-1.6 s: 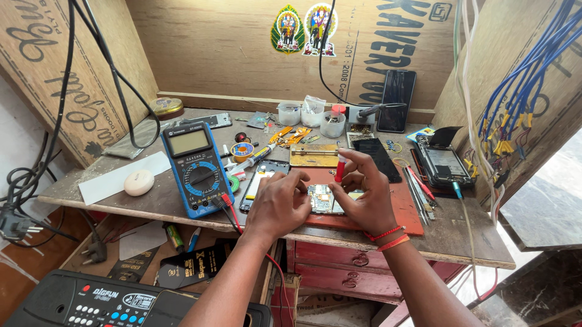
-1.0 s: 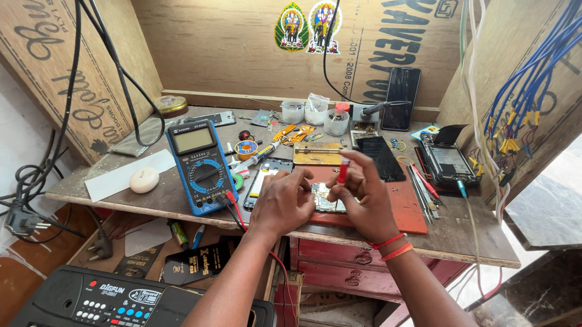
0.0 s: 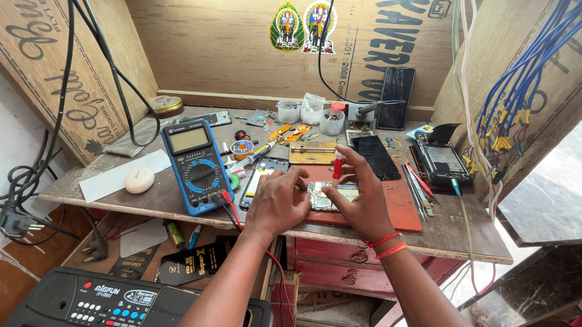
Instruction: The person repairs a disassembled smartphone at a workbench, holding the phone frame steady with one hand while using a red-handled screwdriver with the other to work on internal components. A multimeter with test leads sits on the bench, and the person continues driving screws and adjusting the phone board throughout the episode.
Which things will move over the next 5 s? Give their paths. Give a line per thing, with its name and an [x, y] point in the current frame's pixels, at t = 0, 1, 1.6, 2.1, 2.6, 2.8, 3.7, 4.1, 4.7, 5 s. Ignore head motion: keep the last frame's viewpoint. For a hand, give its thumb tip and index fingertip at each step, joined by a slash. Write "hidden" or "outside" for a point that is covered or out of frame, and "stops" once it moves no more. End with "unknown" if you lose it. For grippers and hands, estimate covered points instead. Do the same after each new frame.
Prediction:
red-handled screwdriver: [337, 169] [342, 168] [340, 168] [344, 167] [342, 167] [342, 166] [350, 163] [367, 159] stops
left hand: [307, 196]/[305, 179] [307, 196]/[305, 180] [307, 196]/[306, 180] [307, 195]/[306, 179] [307, 195]/[305, 179] [307, 196]/[305, 180] [309, 195]/[307, 182] [323, 210]/[323, 205] [323, 206]/[324, 208] [327, 205]/[325, 205]
right hand: [327, 189]/[340, 148] [335, 184]/[344, 146] [331, 186]/[343, 147] [336, 182]/[347, 144] [332, 183]/[345, 145] [333, 182]/[345, 145] [343, 173]/[362, 140] [357, 166]/[383, 140] stops

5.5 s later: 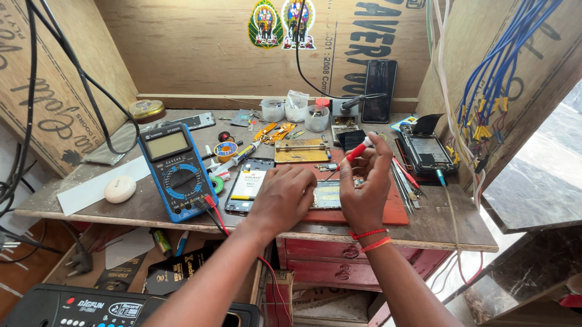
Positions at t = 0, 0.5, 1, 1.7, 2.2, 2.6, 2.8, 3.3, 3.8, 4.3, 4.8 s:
red-handled screwdriver: [355, 153] [365, 163] [333, 200] [394, 169] [394, 171] [389, 169] [349, 182] [329, 176] [324, 182] [321, 184] [321, 172]
left hand: [311, 191]/[311, 186] [297, 184]/[301, 174] stops
right hand: [345, 161]/[370, 134] [349, 163]/[359, 140] [323, 205]/[325, 199] [379, 172]/[386, 168] [383, 175]/[384, 171] [372, 172]/[378, 166] [339, 182]/[342, 177] [324, 183]/[325, 176] [325, 190]/[320, 182] [323, 190]/[318, 184] [320, 178]/[319, 172]

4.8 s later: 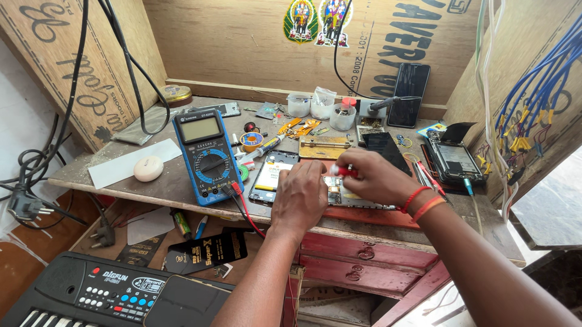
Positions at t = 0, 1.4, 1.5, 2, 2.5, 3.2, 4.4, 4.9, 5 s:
red-handled screwdriver: [345, 172] [360, 156] [358, 156] [358, 155] [378, 144] [336, 181] [349, 182] [344, 182] [343, 183]
left hand: [322, 181]/[322, 173] [327, 190]/[332, 193] [328, 190]/[333, 193] [326, 191]/[332, 193] [322, 183]/[327, 177] [319, 181]/[323, 166] stops
right hand: [344, 177]/[343, 171] [351, 158]/[370, 142] [348, 160]/[367, 142] [347, 165]/[364, 134] [363, 153]/[371, 134] [341, 189]/[347, 185] [347, 191]/[347, 185] [344, 191]/[343, 183] [344, 191]/[342, 183]

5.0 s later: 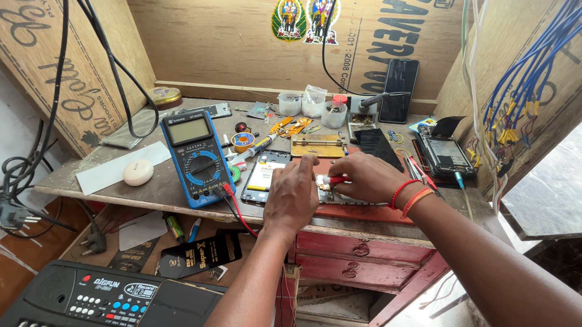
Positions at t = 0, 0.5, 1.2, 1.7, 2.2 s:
red-handled screwdriver: [336, 180] [334, 177] [335, 178] [325, 174] [317, 175]
left hand: [311, 177]/[315, 162] [311, 177]/[315, 163] [311, 180]/[312, 177] [304, 176]/[304, 167] [303, 175]/[302, 160]
right hand: [338, 188]/[335, 180] [335, 184]/[337, 179] [329, 187]/[331, 176] [322, 181]/[322, 175] [323, 182]/[323, 181]

